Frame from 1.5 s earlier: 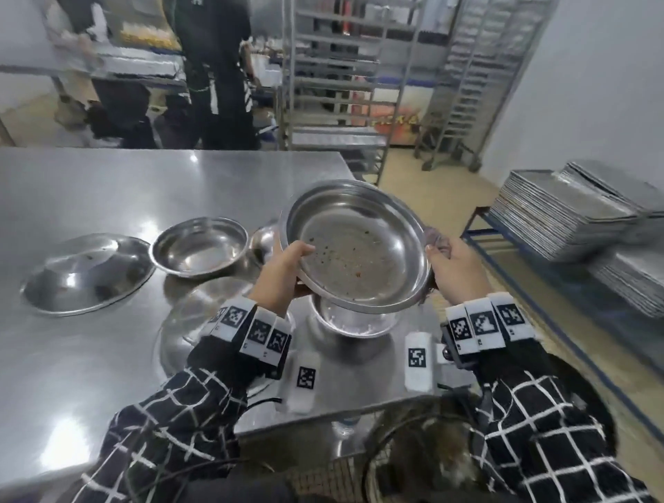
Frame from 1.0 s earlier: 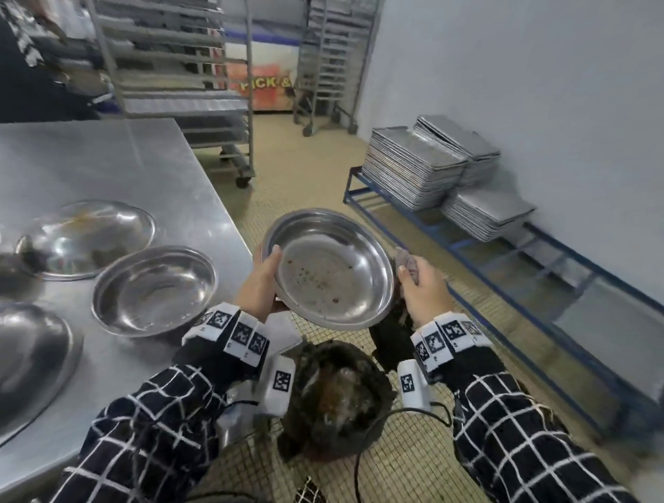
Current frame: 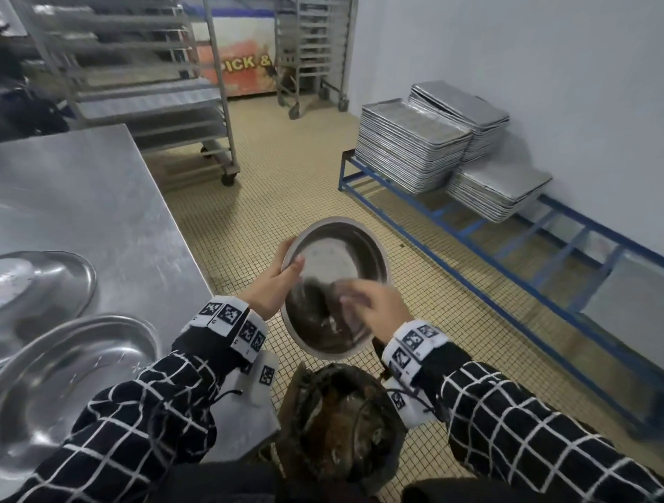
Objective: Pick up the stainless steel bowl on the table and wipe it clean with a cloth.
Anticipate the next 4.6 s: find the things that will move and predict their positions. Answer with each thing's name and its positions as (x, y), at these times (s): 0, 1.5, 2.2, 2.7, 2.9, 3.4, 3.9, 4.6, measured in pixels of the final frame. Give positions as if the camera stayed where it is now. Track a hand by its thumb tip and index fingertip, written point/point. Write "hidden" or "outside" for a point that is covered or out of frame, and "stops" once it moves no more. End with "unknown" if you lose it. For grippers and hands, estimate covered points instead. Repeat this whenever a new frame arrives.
stainless steel bowl: (334, 287) (372, 222) (365, 226) (363, 217) (361, 234) (361, 247) (332, 226) (358, 239)
gray-brown cloth: (340, 301) (345, 262) (360, 262) (377, 245) (392, 226) (413, 224) (397, 258) (359, 269)
left hand: (303, 253)/(300, 233) (333, 207)/(328, 188) (329, 207)/(327, 191) (328, 199)/(322, 181) (326, 211)/(321, 201) (330, 231)/(305, 210) (302, 235)/(293, 234) (322, 220)/(318, 208)
right hand: (350, 299)/(335, 281) (359, 283)/(341, 271) (357, 290)/(341, 271) (368, 271)/(359, 251) (393, 231)/(396, 203) (407, 225)/(414, 233) (398, 246)/(394, 249) (354, 292)/(342, 275)

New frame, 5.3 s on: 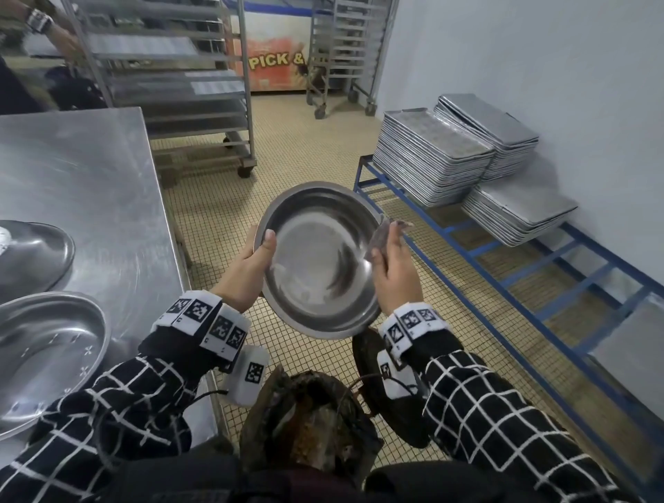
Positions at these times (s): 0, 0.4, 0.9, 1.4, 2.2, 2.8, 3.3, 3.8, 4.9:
stainless steel bowl: (322, 259) (324, 255) (287, 231) (303, 222) (313, 261) (309, 226) (309, 241) (302, 249) (313, 253)
gray-brown cloth: (386, 234) (390, 254) (367, 267) (304, 269) (365, 223) (376, 246) (278, 286) (278, 303) (380, 253)
left hand: (274, 231)/(287, 236) (285, 250)/(267, 224) (250, 234)/(228, 219) (256, 202)/(261, 185) (260, 225)/(277, 220) (273, 239)/(271, 230) (260, 228)/(268, 224) (259, 234)/(256, 217) (261, 235)/(270, 227)
right hand: (373, 249)/(385, 228) (378, 254)/(384, 267) (368, 258)/(362, 262) (303, 291)/(298, 270) (358, 240)/(367, 210) (365, 244)/(361, 254) (277, 292)/(275, 287) (275, 315)/(270, 300) (373, 251)/(369, 254)

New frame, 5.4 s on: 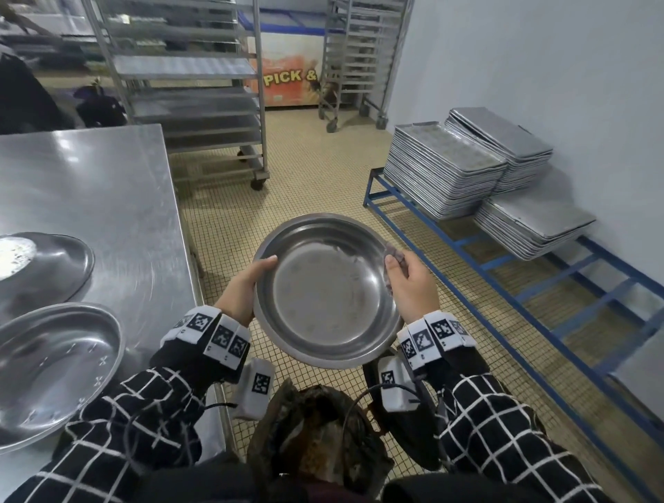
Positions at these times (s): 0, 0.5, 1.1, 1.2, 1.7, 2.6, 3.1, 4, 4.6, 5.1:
stainless steel bowl: (328, 290) (335, 269) (335, 240) (336, 248) (319, 245) (310, 254) (310, 259) (334, 279) (335, 264) (340, 278)
gray-brown cloth: (394, 259) (408, 251) (402, 262) (406, 258) (387, 268) (382, 292) (308, 294) (401, 233) (378, 226) (353, 228)
left hand: (274, 254)/(298, 267) (282, 243)/(298, 249) (312, 268)/(313, 273) (294, 255)/(303, 260) (266, 246)/(290, 257) (269, 243)/(277, 235) (271, 239)/(274, 222) (288, 237)/(298, 249) (283, 236)/(299, 247) (291, 245)/(307, 259)
right hand: (392, 256)/(388, 267) (400, 249)/(396, 254) (395, 256)/(396, 253) (397, 256)/(397, 253) (383, 259)/(380, 261) (378, 283)/(380, 281) (316, 302)/(313, 296) (404, 250)/(400, 238) (362, 252)/(382, 219) (332, 259)/(343, 226)

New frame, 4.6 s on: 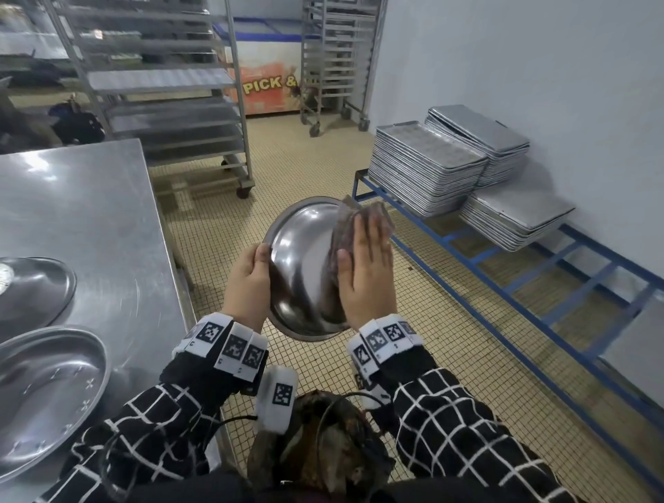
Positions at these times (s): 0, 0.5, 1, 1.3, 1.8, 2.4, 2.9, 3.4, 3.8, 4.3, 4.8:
stainless steel bowl: (320, 269) (325, 283) (309, 286) (312, 288) (323, 300) (319, 314) (314, 298) (320, 291) (329, 304) (318, 316) (314, 297)
gray-brown cloth: (359, 228) (335, 232) (353, 246) (346, 235) (389, 277) (333, 254) (347, 253) (383, 278) (389, 267) (326, 252) (363, 270)
left hand: (266, 244)/(283, 254) (274, 253)/(291, 266) (267, 247)/(283, 264) (274, 247)/(288, 266) (266, 278)/(276, 276) (286, 269)/(296, 285) (277, 257)/(285, 282) (272, 252)/(283, 269) (286, 268)/(291, 259) (295, 263)/(305, 280) (278, 253)/(290, 277)
right hand: (345, 256)/(363, 221) (315, 265)/(324, 231) (349, 264)/(352, 240) (347, 250)/(347, 230) (390, 269)/(379, 270) (326, 271)/(332, 257) (332, 282)/(342, 255) (385, 283)/(373, 278) (387, 264)/(376, 267) (330, 269)/(329, 259) (357, 277)/(359, 266)

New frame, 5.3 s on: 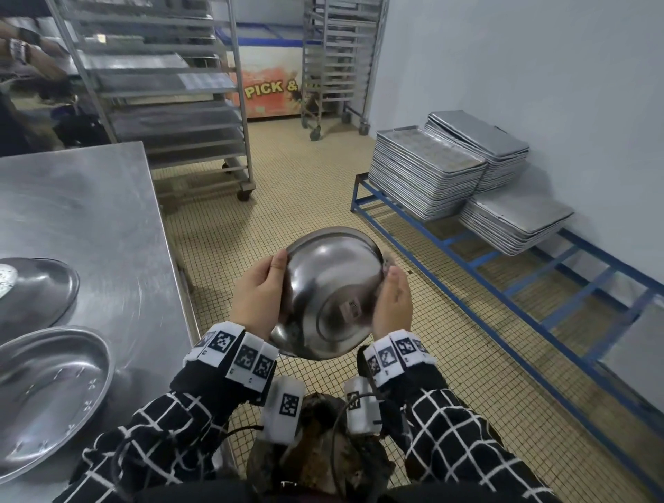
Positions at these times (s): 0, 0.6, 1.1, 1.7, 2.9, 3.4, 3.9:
stainless steel bowl: (327, 294) (335, 325) (328, 308) (320, 297) (310, 286) (192, 339) outside
gray-brown cloth: (388, 269) (358, 268) (344, 260) (360, 259) (392, 276) (294, 314) outside
left hand: (283, 250)/(299, 268) (311, 285)/(318, 291) (293, 268)/(307, 281) (279, 266)/(295, 278) (254, 295)/(254, 268) (87, 398)/(83, 370) outside
right hand: (392, 267)/(385, 259) (359, 270)/(359, 273) (326, 299)/(330, 271) (343, 289)/(351, 261) (378, 283)/(374, 290) (274, 320)/(280, 326) outside

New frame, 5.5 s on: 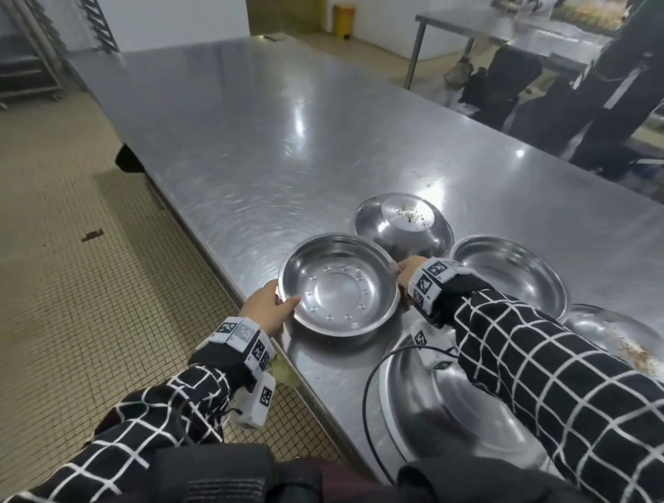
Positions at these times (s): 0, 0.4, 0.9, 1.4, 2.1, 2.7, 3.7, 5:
gray-brown cloth: (396, 270) (441, 243) (435, 221) (434, 215) (442, 189) (534, 183) hidden hidden
stainless steel bowl: (405, 225) (405, 225) (398, 231) (393, 231) (391, 195) (454, 186) outside outside
left hand: (299, 295)/(281, 281) (310, 238)/(297, 227) (364, 215)/(354, 212) unknown
right hand: (397, 272)/(400, 269) (442, 233)/(442, 238) (436, 218)/(441, 223) (432, 217)/(435, 223) (442, 194)/(440, 190) (540, 188)/(522, 194) unknown

